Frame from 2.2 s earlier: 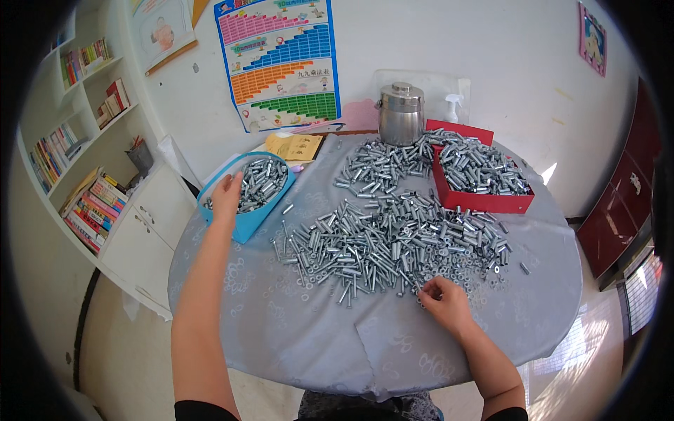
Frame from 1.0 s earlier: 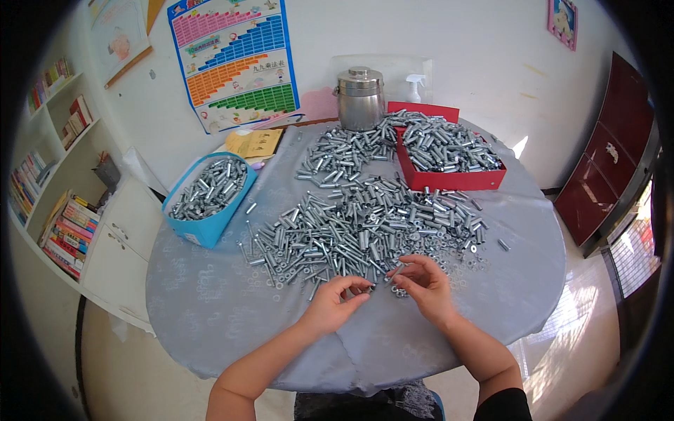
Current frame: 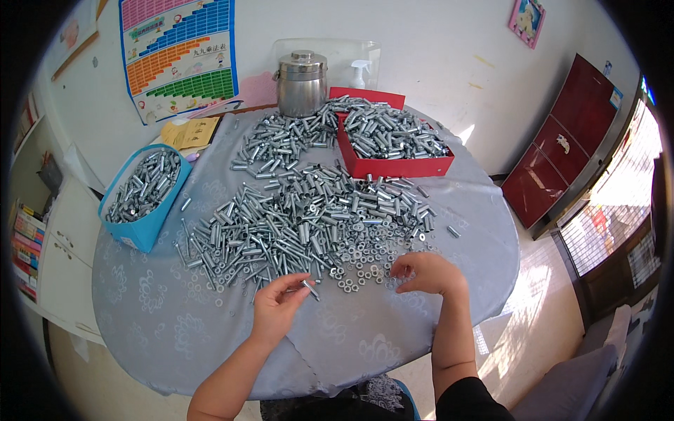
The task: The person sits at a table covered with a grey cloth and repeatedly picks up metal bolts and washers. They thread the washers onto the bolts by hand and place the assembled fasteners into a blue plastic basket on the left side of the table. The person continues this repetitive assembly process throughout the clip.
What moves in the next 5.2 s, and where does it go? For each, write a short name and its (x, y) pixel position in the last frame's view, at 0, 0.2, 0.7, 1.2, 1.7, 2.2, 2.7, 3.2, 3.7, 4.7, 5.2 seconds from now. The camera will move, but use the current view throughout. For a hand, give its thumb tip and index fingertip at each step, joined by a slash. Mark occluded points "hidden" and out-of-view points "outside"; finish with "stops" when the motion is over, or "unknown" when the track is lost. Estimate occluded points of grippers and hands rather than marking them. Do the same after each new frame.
metal expansion bolt: (310, 288) (309, 288) (309, 288) (314, 287) (320, 288) (329, 291) (327, 289) (332, 294) (335, 297) (330, 292) (330, 290)
small hex nut: hidden hidden hidden hidden hidden hidden hidden hidden hidden (360, 276) (344, 287)
left hand: (307, 292)/(307, 277) (305, 290)/(305, 275) (304, 287)/(303, 275) (304, 286)/(303, 277) (306, 287)/(308, 285) (315, 295)/(321, 294) (314, 293)/(318, 293) (319, 298)/(322, 297) (320, 300)/(325, 301) (315, 295)/(320, 296) (314, 294)/(318, 296)
right hand: (398, 287)/(397, 277) (392, 288)/(392, 279) (395, 285)/(393, 276) (390, 299)/(389, 288) (340, 295)/(342, 282) (346, 287)/(342, 280) (390, 287)/(393, 280) (365, 287)/(367, 282) (351, 288)/(348, 286) (360, 286)/(360, 276) (348, 291)/(345, 281)

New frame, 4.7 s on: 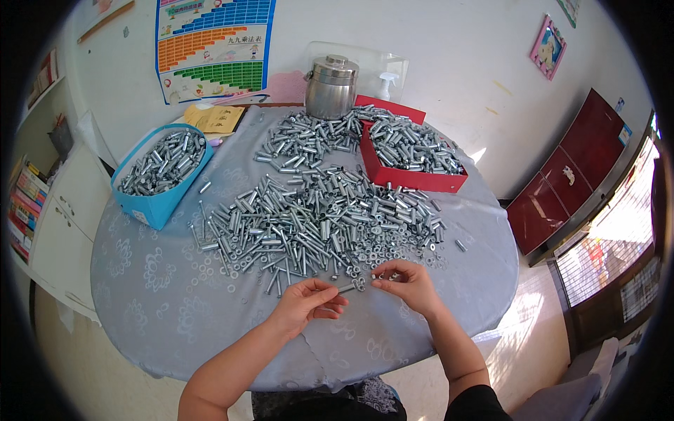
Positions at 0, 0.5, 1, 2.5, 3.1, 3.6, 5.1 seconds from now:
metal expansion bolt: (345, 288) (346, 287) (343, 283) (273, 239) hidden hidden hidden
small hex nut: (375, 277) (360, 285) (356, 280) hidden hidden hidden hidden
left hand: (331, 290)/(335, 292) (330, 289)/(333, 291) (329, 287)/(330, 289) (265, 243)/(263, 241) (177, 172)/(168, 160) (302, 247)/(306, 242) (313, 260)/(315, 256)
right hand: (374, 286)/(374, 277) (364, 289)/(363, 279) (366, 275)/(358, 277) (414, 251)/(421, 241) (408, 251)/(405, 247) (397, 253)/(396, 246) (353, 271)/(350, 259)

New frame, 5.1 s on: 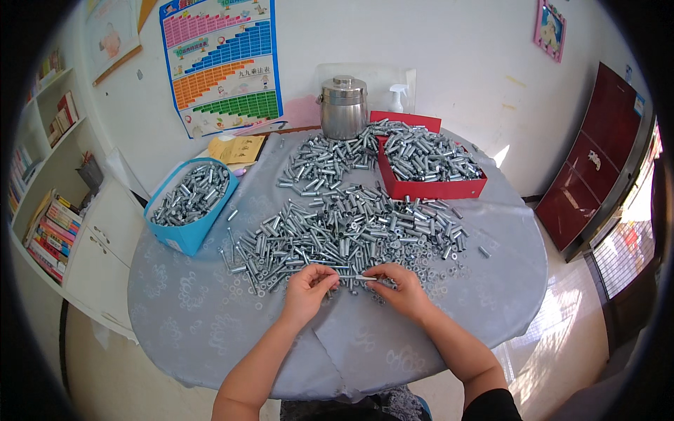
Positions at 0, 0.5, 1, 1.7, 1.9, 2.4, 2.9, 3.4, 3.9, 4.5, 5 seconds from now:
metal expansion bolt: (347, 277) (345, 280) (345, 282) (350, 285) (354, 289) (359, 293) (353, 289) (354, 289) (355, 290) (355, 291) (359, 295)
flat metal washer: hidden hidden hidden (387, 276) (377, 285) (367, 289) hidden hidden hidden hidden hidden
left hand: (334, 277)/(336, 273) (336, 282)/(343, 279) (335, 282)/(342, 280) (339, 285)/(347, 284) (343, 287)/(352, 287) (348, 290)/(357, 295) (342, 286)/(351, 291) (343, 287)/(351, 292) unknown
right hand: (372, 286)/(369, 275) (397, 262)/(397, 252) (395, 279)/(397, 270) (390, 280)/(391, 278) (383, 284)/(381, 279) (374, 293)/(372, 283) (398, 282)/(393, 277) (391, 289)/(390, 283) (393, 291)/(392, 283) (381, 291)/(382, 287) (376, 294)/(373, 289)

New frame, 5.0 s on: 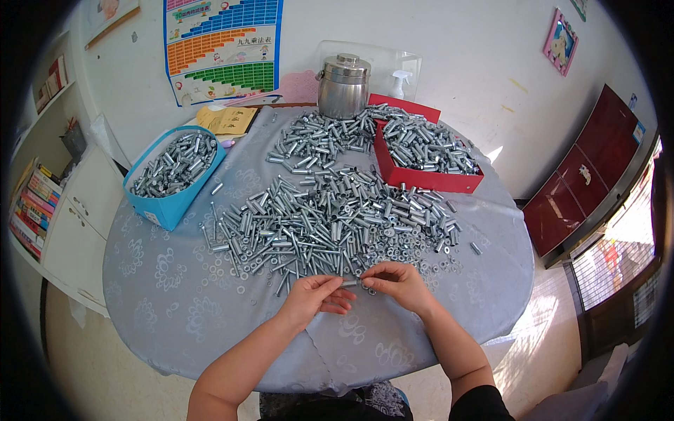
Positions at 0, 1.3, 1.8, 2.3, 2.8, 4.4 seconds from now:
metal expansion bolt: (349, 283) hidden (347, 281) (350, 283) (353, 286) (320, 258)
right hand: (367, 283)/(364, 278) (372, 294)/(371, 283) (369, 284)/(367, 274) (366, 285)/(368, 281) (369, 281)/(371, 286) (384, 262)/(378, 263)

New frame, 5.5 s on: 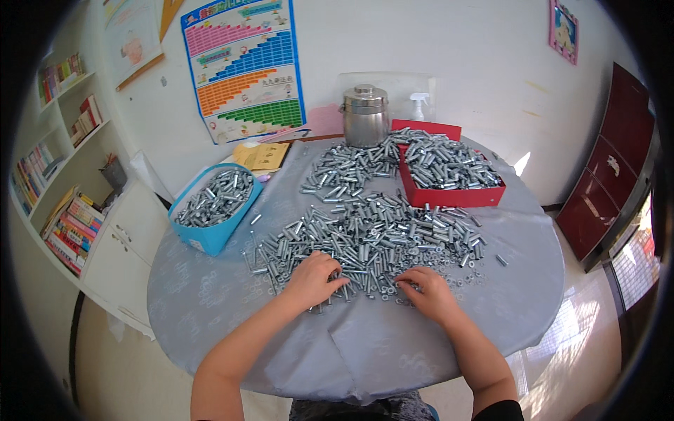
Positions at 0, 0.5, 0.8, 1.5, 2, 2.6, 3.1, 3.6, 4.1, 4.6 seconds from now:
metal expansion bolt: hidden (336, 266) (346, 265) (356, 291) (370, 297) (366, 296) (372, 289) (372, 290) (378, 295) (378, 297)
metal bolt sleeve: hidden hidden (434, 257) (407, 269) (381, 290) hidden hidden hidden hidden hidden
flat metal washer: hidden hidden hidden hidden hidden hidden hidden (444, 271) (391, 289) (385, 295)
left hand: (342, 281)/(335, 274) (331, 269)/(329, 267) (335, 268)/(336, 260) (355, 281)/(365, 281) (366, 293)/(375, 288) (371, 297)/(374, 289) (362, 290)/(369, 291) (362, 290)/(368, 292) (367, 294)/(374, 298) (366, 294)/(373, 301)
right hand: (403, 285)/(401, 281) (434, 257)/(433, 242) (429, 260)/(432, 248) (407, 276)/(406, 269) (388, 294)/(387, 283) (373, 313)/(367, 302) (404, 280)/(403, 274) (435, 271)/(436, 267) (397, 295)/(390, 286) (389, 298)/(383, 288)

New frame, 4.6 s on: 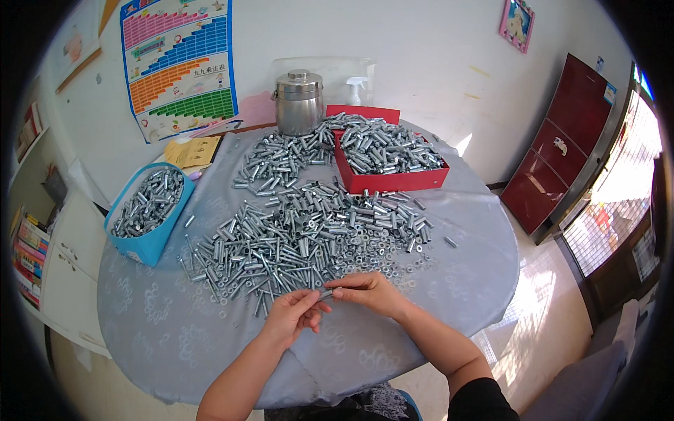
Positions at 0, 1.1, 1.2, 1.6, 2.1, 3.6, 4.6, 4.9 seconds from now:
metal expansion bolt: (325, 294) (325, 291) (324, 291) (326, 293) (325, 292) (322, 290) (317, 288) (289, 271)
left hand: (312, 292)/(321, 298) (311, 291)/(319, 296) (312, 291)/(319, 296) (314, 292)/(322, 298) (312, 290)/(321, 298) (309, 288)/(316, 299) (303, 286)/(311, 291) (279, 273)/(287, 273)
right hand: (337, 293)/(329, 283) (398, 254)/(404, 250) (391, 254)/(396, 250) (346, 287)/(345, 282) (340, 290)/(337, 284) (348, 279)/(343, 288) (343, 288)/(334, 291) (379, 247)/(377, 229)

